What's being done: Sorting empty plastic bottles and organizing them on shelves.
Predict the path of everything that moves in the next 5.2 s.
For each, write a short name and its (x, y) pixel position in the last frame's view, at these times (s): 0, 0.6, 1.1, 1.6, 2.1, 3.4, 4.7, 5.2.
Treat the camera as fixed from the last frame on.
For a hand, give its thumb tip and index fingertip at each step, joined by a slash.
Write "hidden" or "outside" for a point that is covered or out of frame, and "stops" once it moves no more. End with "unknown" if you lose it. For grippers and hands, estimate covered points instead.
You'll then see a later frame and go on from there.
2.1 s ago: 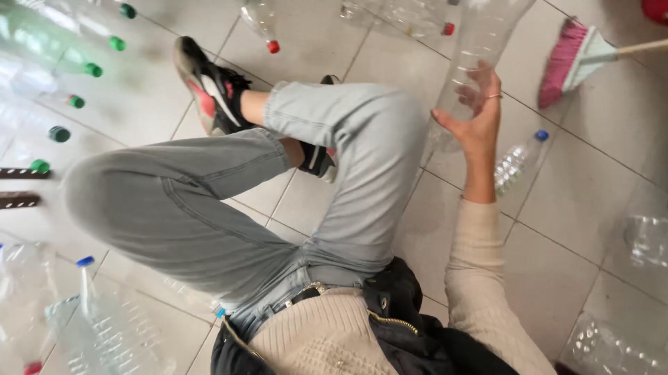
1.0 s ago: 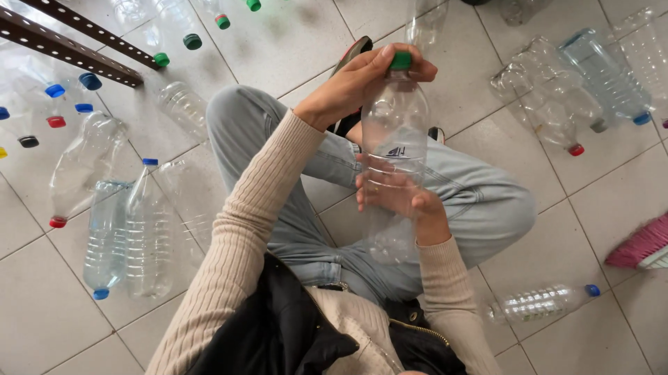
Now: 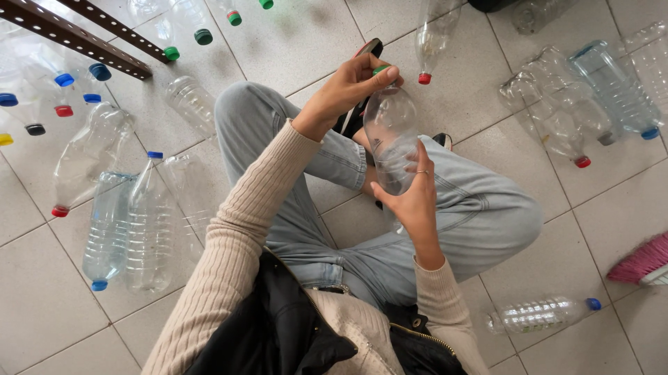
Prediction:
clear bottle with green cap: (395, 148) (410, 143) (388, 157) (387, 149) (385, 152) (394, 158) (387, 158) (377, 210)
left hand: (392, 73)/(394, 76) (387, 63)/(357, 75) (375, 67)/(398, 63) (386, 69)/(379, 68) (388, 66)/(376, 69) (347, 39)/(363, 24) (379, 92)/(358, 101) (364, 119)/(341, 129)
right hand: (371, 188)/(419, 139) (396, 163)/(446, 132) (397, 213)/(372, 157) (373, 196)/(398, 139) (374, 197)/(392, 147) (460, 214)/(376, 186) (371, 203)/(410, 159) (381, 248)/(372, 196)

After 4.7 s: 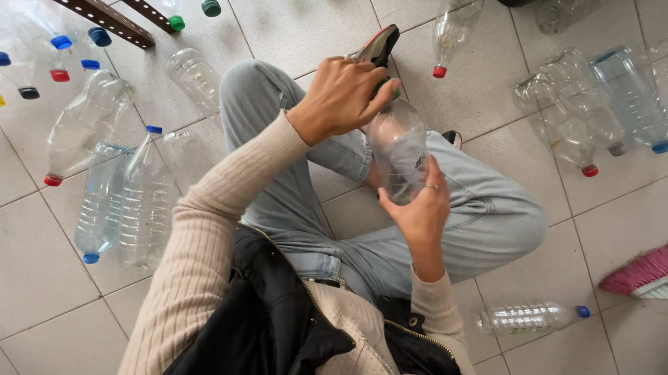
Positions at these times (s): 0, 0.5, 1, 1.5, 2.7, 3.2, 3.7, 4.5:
clear bottle with green cap: (398, 151) (384, 204) (380, 186) (378, 178) outside outside outside outside
left hand: (397, 81)/(373, 89) (379, 109)/(354, 118) (381, 109)/(354, 114) (389, 100)/(362, 107) (370, 5)/outside (361, 4)/outside outside outside
right hand: (377, 195)/(421, 154) (384, 242)/(379, 189) (367, 224)/(397, 175) (367, 230)/(373, 171) outside outside (394, 3)/outside outside

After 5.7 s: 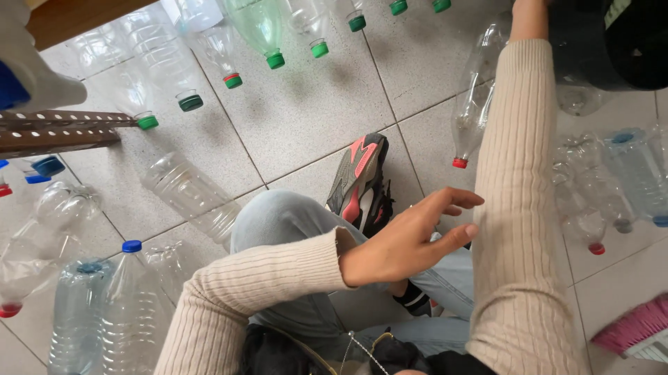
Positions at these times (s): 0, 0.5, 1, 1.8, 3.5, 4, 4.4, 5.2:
clear bottle with red cap: (478, 92) (478, 92) (478, 92) (478, 92) (478, 92) (478, 92) (470, 112) (451, 225)
left hand: (472, 233)/(476, 198) (473, 232)/(477, 202) (460, 232)/(465, 208) (447, 232)/(455, 212) (446, 240)/(456, 222) (370, 139)/(374, 124) (364, 169)/(360, 156) (445, 256)/(446, 202)

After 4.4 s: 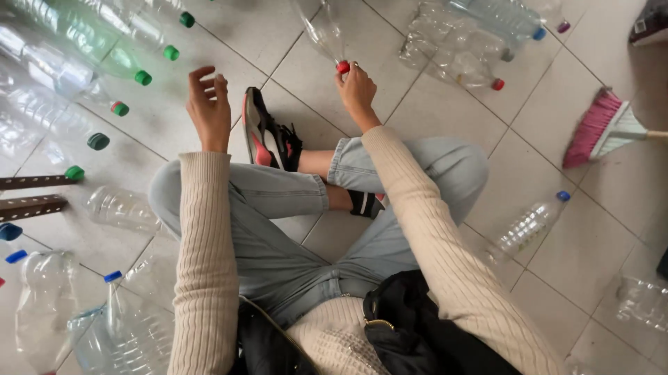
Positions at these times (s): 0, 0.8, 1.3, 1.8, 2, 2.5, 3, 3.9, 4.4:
clear bottle with red cap: (319, 21) (333, 107) (300, 127) (291, 120) (272, 195) (265, 230) (251, 248) (289, 201) (277, 213)
left hand: (218, 75)/(211, 68) (345, 123)/(309, 75) (345, 120)/(316, 76) (351, 105)/(314, 58) (298, 124)/(258, 78) (213, 107)/(243, 129) (175, 149)/(218, 164) (268, 135)/(259, 115) (278, 128)/(265, 146)
right hand: (335, 74)/(347, 72) (333, 88)/(343, 70) (340, 91)/(347, 74) (331, 128)/(355, 63) (338, 157)/(333, 95) (349, 197)/(324, 152) (334, 197)/(334, 164) (374, 156)/(379, 113) (349, 168)/(356, 114)

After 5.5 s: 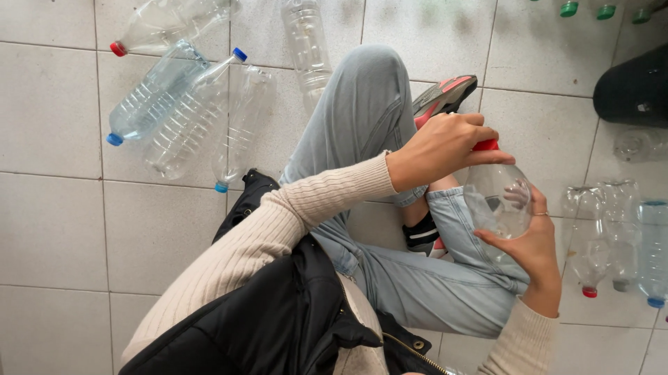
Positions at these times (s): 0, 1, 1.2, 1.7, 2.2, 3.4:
clear bottle with red cap: (498, 198) (480, 260) (482, 251) (508, 210) (509, 228) (588, 192)
left hand: (507, 164)/(484, 146) (555, 165)/(552, 195) (559, 197)/(553, 207) (510, 135)/(476, 150) (497, 156)/(464, 162) (413, 166)/(406, 149)
right hand: (475, 235)/(520, 183) (462, 277)/(487, 208) (462, 269)/(503, 217) (481, 255)/(548, 238) (492, 272)/(551, 243) (562, 190)/(626, 199)

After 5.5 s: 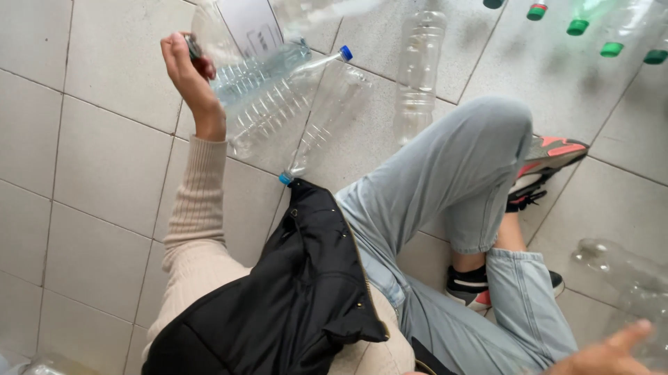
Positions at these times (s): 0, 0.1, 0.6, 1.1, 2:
large clear bottle with white label: (282, 19) (336, 46) (535, 230) (540, 242) (558, 252)
left hand: (176, 37)/(194, 39) (204, 43)/(224, 54) (491, 115)/(458, 127) (538, 138)/(501, 140) (554, 156)/(526, 150)

